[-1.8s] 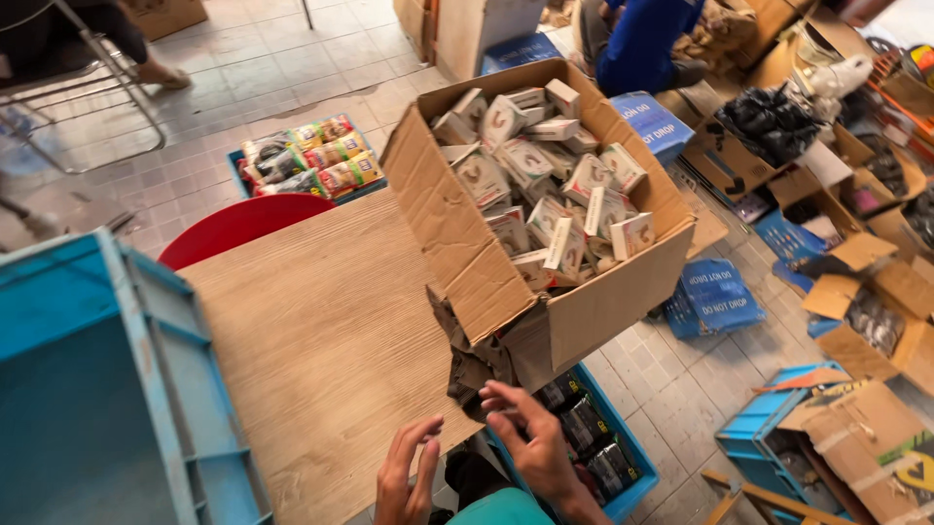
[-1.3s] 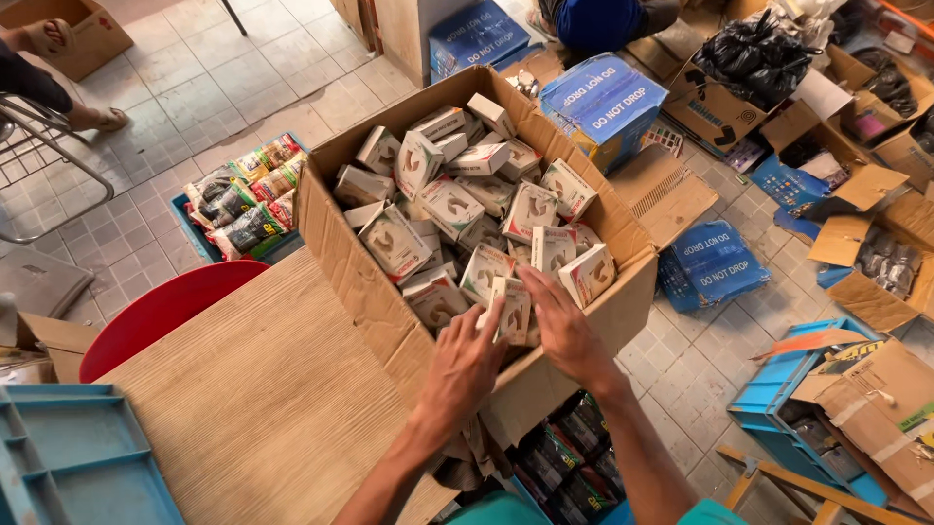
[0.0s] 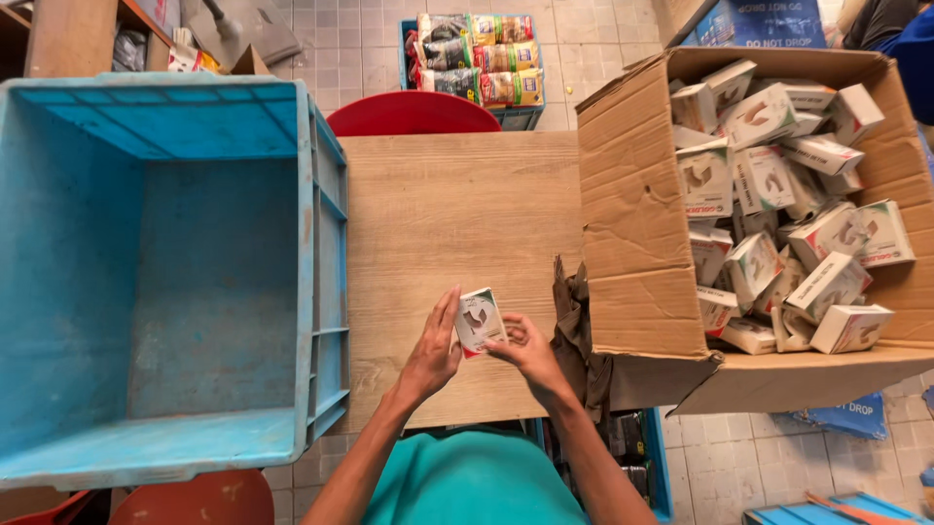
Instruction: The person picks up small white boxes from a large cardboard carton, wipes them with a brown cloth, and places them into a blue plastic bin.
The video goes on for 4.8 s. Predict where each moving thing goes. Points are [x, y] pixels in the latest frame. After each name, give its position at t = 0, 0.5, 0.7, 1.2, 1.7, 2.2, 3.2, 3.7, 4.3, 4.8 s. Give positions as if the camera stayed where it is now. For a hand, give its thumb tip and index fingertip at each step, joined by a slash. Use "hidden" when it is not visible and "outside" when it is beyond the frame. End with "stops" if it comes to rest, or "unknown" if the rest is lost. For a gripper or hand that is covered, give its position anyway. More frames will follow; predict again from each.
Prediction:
small white box with red and green print: [479, 322] [471, 336] [470, 336] [465, 337] [460, 338] [476, 328] [471, 338] [460, 344] [456, 342] [447, 349]
brown cloth: [575, 338] [575, 338] [566, 335] [488, 348] [489, 330] [525, 344] [522, 341] [485, 343] [528, 338] [496, 359]
left hand: [454, 347]/[460, 289] [465, 372]/[464, 308] [466, 368]/[460, 311] [451, 365]/[453, 345] [457, 361]/[450, 321] [476, 349]/[469, 309] [477, 371]/[472, 311] [471, 375]/[454, 322] [448, 377]/[444, 315] [446, 371]/[437, 321]
right hand: [484, 347]/[499, 317] [517, 340]/[531, 333] [563, 336]/[582, 314] [478, 369]/[460, 336] [495, 342]/[472, 316] [538, 354]/[534, 314] [531, 349]/[528, 306] [493, 370]/[469, 349] [512, 331]/[532, 322] [465, 347]/[445, 334]

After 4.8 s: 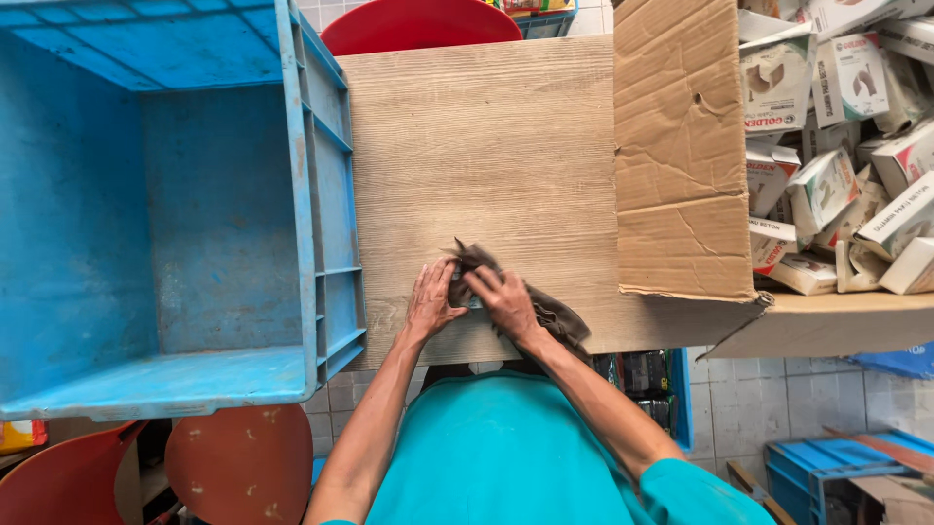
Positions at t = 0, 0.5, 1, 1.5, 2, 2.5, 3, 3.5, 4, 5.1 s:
small white box with red and green print: [467, 289] [461, 282] [486, 287] [490, 289] [470, 285] [469, 280] [223, 227] [117, 157] [155, 122] [143, 111]
brown cloth: [518, 299] [515, 298] [521, 291] [517, 290] [539, 286] stops
left hand: [466, 311]/[457, 260] [469, 308]/[459, 256] [493, 307]/[481, 252] [494, 317]/[485, 260] [486, 321]/[458, 252] [473, 312]/[446, 267] [243, 272]/[150, 221] [133, 200]/[71, 139] [153, 150]/[135, 117] [164, 131]/[143, 99]
right hand: [485, 287]/[464, 274] [497, 309]/[470, 294] [499, 292]/[492, 267] [505, 277]/[499, 257] [531, 276]/[529, 241] [477, 293]/[489, 253] [263, 285]/[258, 181] [142, 190]/[129, 127] [171, 153]/[178, 116] [202, 163]/[181, 125]

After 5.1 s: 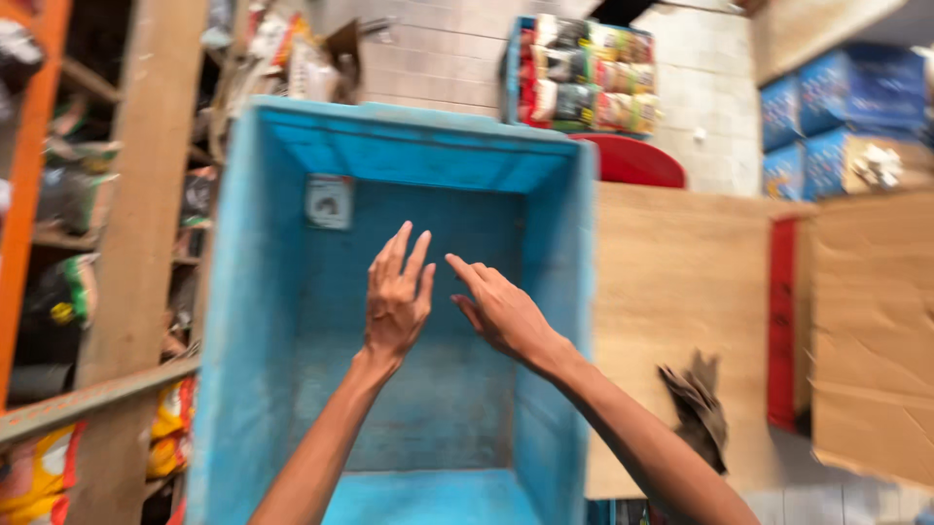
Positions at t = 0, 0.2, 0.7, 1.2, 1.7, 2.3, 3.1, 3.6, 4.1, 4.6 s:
small white box with red and green print: outside outside outside outside outside [638, 410] [622, 400] [624, 406] stops
brown cloth: [698, 413] [698, 413] [698, 413] [698, 413] [698, 413] [698, 413] [698, 413] [675, 421] [657, 420] [660, 414]
left hand: [431, 265]/[428, 235] [603, 328]/[616, 302] outside outside outside [641, 439]/[619, 399] [626, 426]/[609, 391] [625, 428]/[619, 392] [635, 433]/[618, 393] [624, 436]/[612, 378]
right hand: [459, 300]/[449, 260] [636, 366]/[645, 330] outside outside outside [652, 420]/[654, 392] [631, 409]/[633, 384] [673, 413]/[674, 392] [658, 419]/[644, 390] [656, 420]/[637, 391]

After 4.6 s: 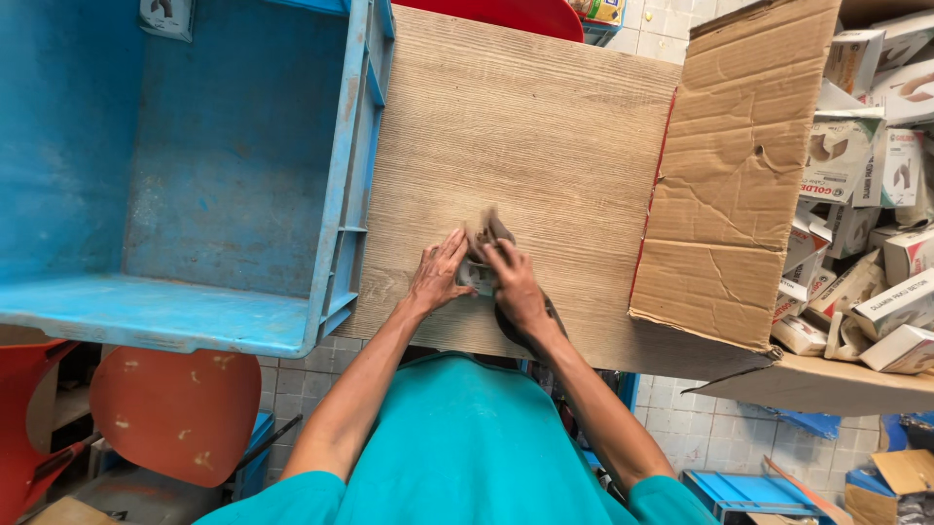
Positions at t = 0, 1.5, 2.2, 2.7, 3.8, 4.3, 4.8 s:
brown cloth: [511, 277] [541, 289] [526, 286] [532, 294] [530, 290] [549, 288] [550, 279]
left hand: [475, 297]/[470, 238] [489, 300]/[505, 239] [489, 296]/[488, 235] [448, 297]/[440, 234] [460, 296]/[459, 236] [462, 301]/[461, 238] [468, 267]/[467, 239]
right hand: [506, 282]/[486, 248] [548, 279]/[553, 242] [502, 288]/[486, 252] [517, 284]/[506, 252] [491, 273]/[479, 257] [487, 273]/[493, 228] [464, 297]/[465, 239]

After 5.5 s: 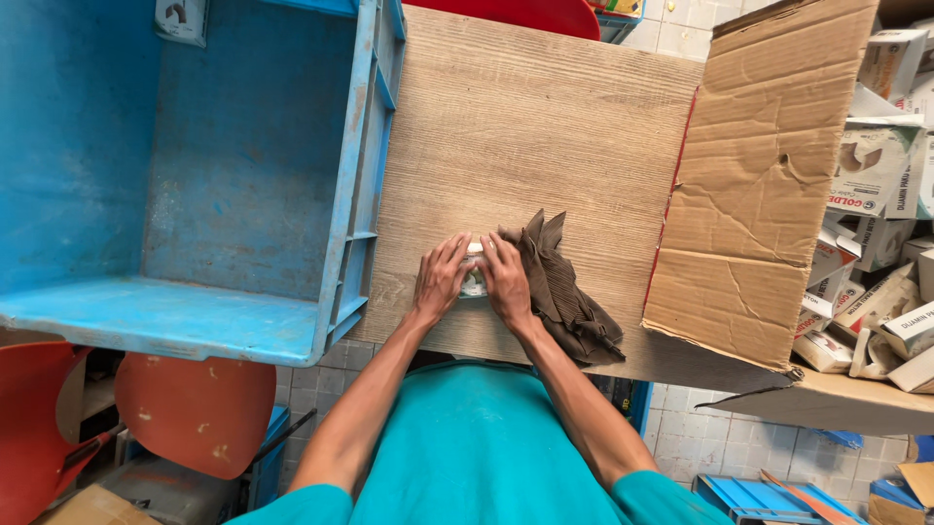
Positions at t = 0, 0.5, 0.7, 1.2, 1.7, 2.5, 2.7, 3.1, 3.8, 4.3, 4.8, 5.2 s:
small white box with red and green print: [473, 271] [475, 269] [479, 273] [459, 285] [188, 165] [246, 34] [231, 28] stops
small white box with red and green print: [868, 168] [868, 168] [868, 168] [868, 168] [868, 168] [868, 168] [868, 168] [868, 168] [868, 168] [868, 168] [888, 176] outside
left hand: [475, 265]/[472, 236] [463, 301]/[466, 241] [462, 303]/[472, 249] [455, 338]/[451, 260] [220, 216]/[141, 117] [244, 65]/outside [229, 66]/[195, 10] [215, 57]/outside [443, 142]/[474, 130] [810, 265]/[852, 245] [804, 223]/[895, 134] [884, 258]/outside
right hand: [477, 261]/[481, 238] [475, 282]/[497, 263] [475, 280]/[496, 270] [486, 296]/[486, 245] [182, 213]/[187, 117] [238, 55]/[254, 11] [229, 54]/[247, 19] [224, 54]/[241, 3] [517, 186]/[537, 154] [840, 326]/[879, 305] [859, 210]/[920, 161] [896, 253]/outside

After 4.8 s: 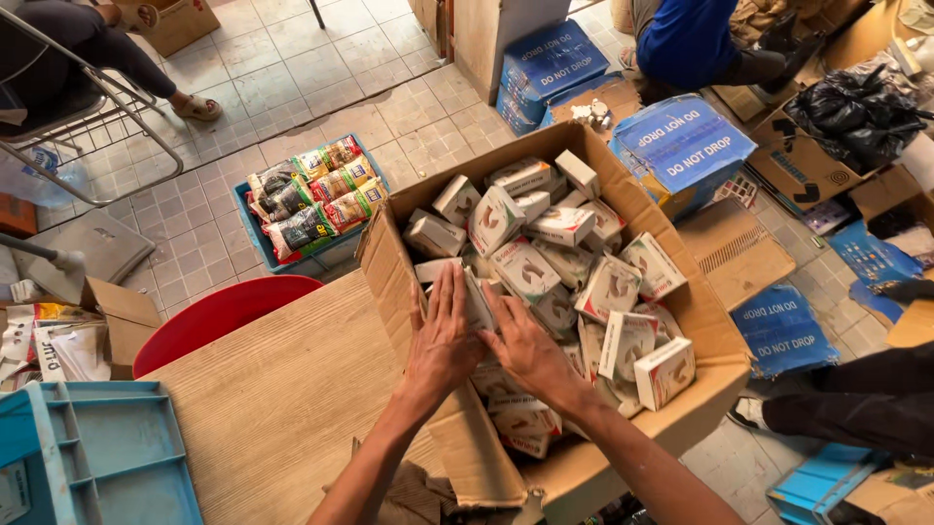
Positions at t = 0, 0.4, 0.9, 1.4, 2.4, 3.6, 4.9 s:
small white box with red and green print: [476, 299] [510, 316] [415, 460] outside hidden outside outside
brown cloth: [409, 496] [409, 496] [409, 496] [409, 496] [377, 508] [409, 492] [422, 486]
left hand: [483, 344]/[460, 271] [521, 349]/[508, 277] [423, 510]/[390, 411] outside/[311, 521] outside/[274, 516] outside/[285, 514] outside/[343, 507]
right hand: [482, 330]/[481, 281] [523, 343]/[527, 292] [443, 491]/[453, 418] outside outside [380, 516]/[357, 511] [379, 490]/[372, 473]

